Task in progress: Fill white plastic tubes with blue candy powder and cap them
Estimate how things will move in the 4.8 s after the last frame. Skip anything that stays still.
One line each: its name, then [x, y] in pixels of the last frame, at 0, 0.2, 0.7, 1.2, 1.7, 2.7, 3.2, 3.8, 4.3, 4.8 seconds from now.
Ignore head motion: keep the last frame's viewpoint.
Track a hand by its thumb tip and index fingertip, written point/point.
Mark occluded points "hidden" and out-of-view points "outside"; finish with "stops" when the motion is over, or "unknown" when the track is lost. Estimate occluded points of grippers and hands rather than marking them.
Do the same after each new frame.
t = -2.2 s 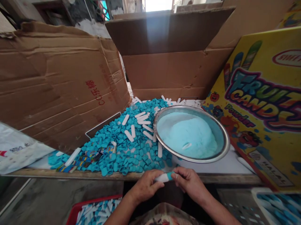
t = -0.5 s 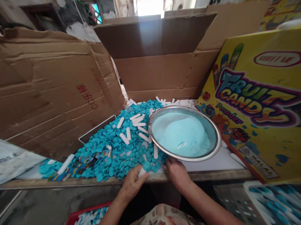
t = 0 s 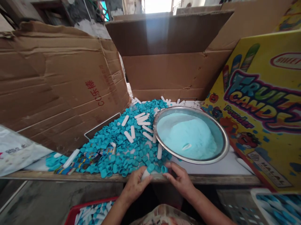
white plastic tube: [146, 174] [150, 180] [156, 184] [156, 186] [151, 201] hidden hidden hidden hidden hidden
blue plastic cap: [150, 168] [157, 175] [160, 183] [164, 182] [159, 197] hidden hidden hidden hidden hidden
blue plastic cap: [164, 169] [165, 173] [164, 181] [166, 180] [162, 195] hidden hidden hidden hidden hidden
white plastic tube: [159, 151] [159, 151] [159, 151] [159, 151] [159, 151] [161, 163] [163, 171] [157, 164] [151, 162] [149, 162]
small plastic scoop: [186, 147] [186, 147] [186, 147] [186, 147] [186, 147] [186, 147] [186, 147] [186, 147] [183, 146] [179, 146]
left hand: [152, 175]/[150, 179] [157, 183]/[155, 185] [164, 191]/[163, 191] [162, 195]/[159, 192] [154, 209]/[152, 207] [161, 153]/[162, 148] [164, 178]/[168, 173] [161, 171]/[160, 164] [155, 168]/[153, 162] [153, 167]/[151, 160]
right hand: [165, 173]/[164, 168] [166, 176]/[163, 172] [163, 185]/[160, 183] [165, 181]/[165, 181] [159, 197]/[161, 196] [180, 179]/[179, 181] [166, 172]/[163, 168] [194, 145]/[190, 147] [188, 143]/[187, 149] [184, 149]/[179, 146]

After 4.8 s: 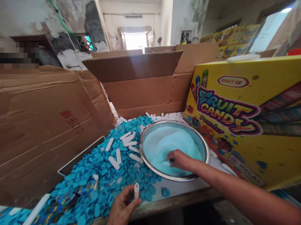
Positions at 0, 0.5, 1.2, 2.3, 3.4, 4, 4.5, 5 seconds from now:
white plastic tube: [136, 191] [150, 170] [149, 174] [167, 161] [166, 157] [161, 155] [130, 165] [128, 187]
small plastic scoop: [167, 162] [169, 161] [172, 160] [176, 152] [171, 148] [176, 162] stops
left hand: [140, 198]/[138, 188] [155, 177]/[155, 168] [155, 182]/[154, 175] [168, 166]/[169, 165] [167, 164]/[167, 163] [165, 162]/[165, 151] [135, 173]/[132, 165] [131, 196]/[131, 186]
right hand: [172, 166]/[168, 164] [181, 162]/[177, 164] [178, 162]/[173, 161] [183, 150]/[177, 151] [175, 145]/[173, 148] [181, 159]/[177, 155] [159, 190]/[150, 188] [149, 193]/[144, 187]

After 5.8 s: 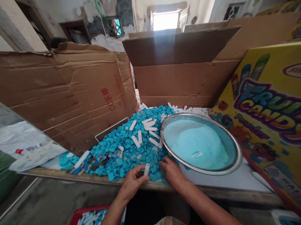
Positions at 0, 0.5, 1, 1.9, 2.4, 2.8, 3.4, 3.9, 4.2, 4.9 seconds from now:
white plastic tube: [146, 171] [151, 175] [161, 184] [140, 172] [137, 171] [136, 169] [137, 169] [136, 172] [141, 172] [153, 181]
blue plastic cap: hidden hidden hidden hidden hidden hidden hidden hidden [157, 164] [161, 177]
left hand: [150, 178]/[149, 169] [155, 184]/[156, 174] [164, 192]/[167, 183] [142, 179]/[143, 167] [138, 178]/[139, 168] [138, 176]/[139, 166] [140, 175]/[140, 166] [139, 176]/[140, 169] [143, 177]/[145, 170] [155, 187]/[157, 187]
right hand: [163, 167]/[160, 168] [163, 168]/[161, 172] [171, 179]/[164, 176] [154, 158]/[151, 156] [144, 150]/[142, 141] [148, 154]/[141, 152] [166, 162]/[158, 161] [157, 160]/[154, 158] [158, 166]/[157, 164] [161, 175]/[163, 175]

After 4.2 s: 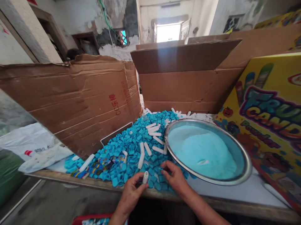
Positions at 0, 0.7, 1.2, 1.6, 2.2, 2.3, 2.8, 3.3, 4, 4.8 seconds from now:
white plastic tube: [145, 178] [158, 188] [163, 190] [171, 192] [171, 203] [166, 201] [161, 198] [169, 191] [170, 198] [164, 198]
blue plastic cap: [162, 170] [166, 185] [170, 188] [177, 191] [178, 203] [174, 199] [166, 195] [174, 185] [177, 196] [172, 194]
blue plastic cap: hidden hidden hidden hidden [188, 187] [188, 187] [187, 186] [181, 193] [189, 196] [188, 193]
left hand: [148, 184]/[149, 176] [160, 195]/[162, 195] [167, 198]/[166, 198] [165, 195]/[170, 194] [167, 206]/[170, 206] [166, 203]/[166, 203] [174, 203]/[170, 198] [179, 198]/[179, 194] [172, 201]/[176, 200] [170, 203]/[169, 203]
right hand: [163, 172]/[162, 171] [167, 183]/[168, 182] [171, 187]/[173, 188] [178, 191]/[180, 188] [177, 206]/[177, 205] [184, 205]/[180, 199] [189, 191]/[186, 186] [183, 201]/[177, 196] [189, 193]/[190, 199] [186, 187]/[187, 193]

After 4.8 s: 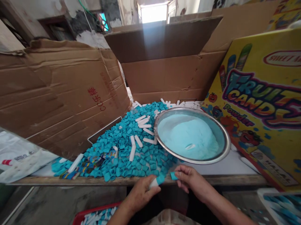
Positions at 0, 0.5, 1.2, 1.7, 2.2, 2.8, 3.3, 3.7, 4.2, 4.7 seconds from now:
white plastic tube: [154, 184] [139, 180] [148, 168] [150, 175] [153, 184] [148, 202] hidden hidden hidden hidden
blue plastic cap: [160, 179] [145, 172] [149, 158] [153, 168] [159, 179] [154, 197] hidden hidden hidden hidden
blue plastic cap: hidden hidden [154, 163] [157, 174] [162, 176] [156, 194] hidden hidden hidden hidden
white plastic tube: [132, 153] [132, 153] [132, 153] [132, 153] [132, 153] [132, 153] [132, 153] [134, 149] [160, 169] [162, 161]
left hand: [159, 187]/[159, 187] [144, 181]/[144, 177] [154, 165]/[154, 168] [157, 178]/[158, 175] [160, 189]/[161, 189] [157, 208]/[155, 209] [105, 205]/[106, 194] [133, 154]/[134, 151] [160, 174]/[159, 163] [163, 156]/[163, 155]
right hand: [173, 171]/[174, 176] [164, 166]/[162, 166] [158, 174]/[153, 172] [159, 175]/[157, 176] [162, 176]/[165, 178] [153, 198]/[156, 203] [172, 189]/[168, 185] [173, 186]/[168, 182] [165, 175]/[161, 175] [194, 150]/[190, 151]

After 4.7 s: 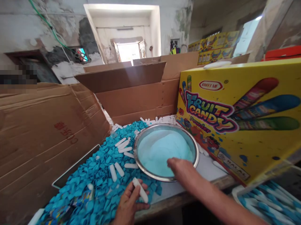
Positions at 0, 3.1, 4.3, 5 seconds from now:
small plastic scoop: hidden [164, 160] [163, 151] [161, 150]
white plastic tube: [140, 190] [132, 194] [159, 160] [159, 159]
left hand: [140, 184]/[142, 182] [137, 190]/[137, 183] [160, 164]/[161, 162] [159, 163]/[160, 160]
right hand: [171, 168]/[168, 170] [171, 161]/[167, 161] [171, 147]/[166, 152] [166, 148]/[165, 151]

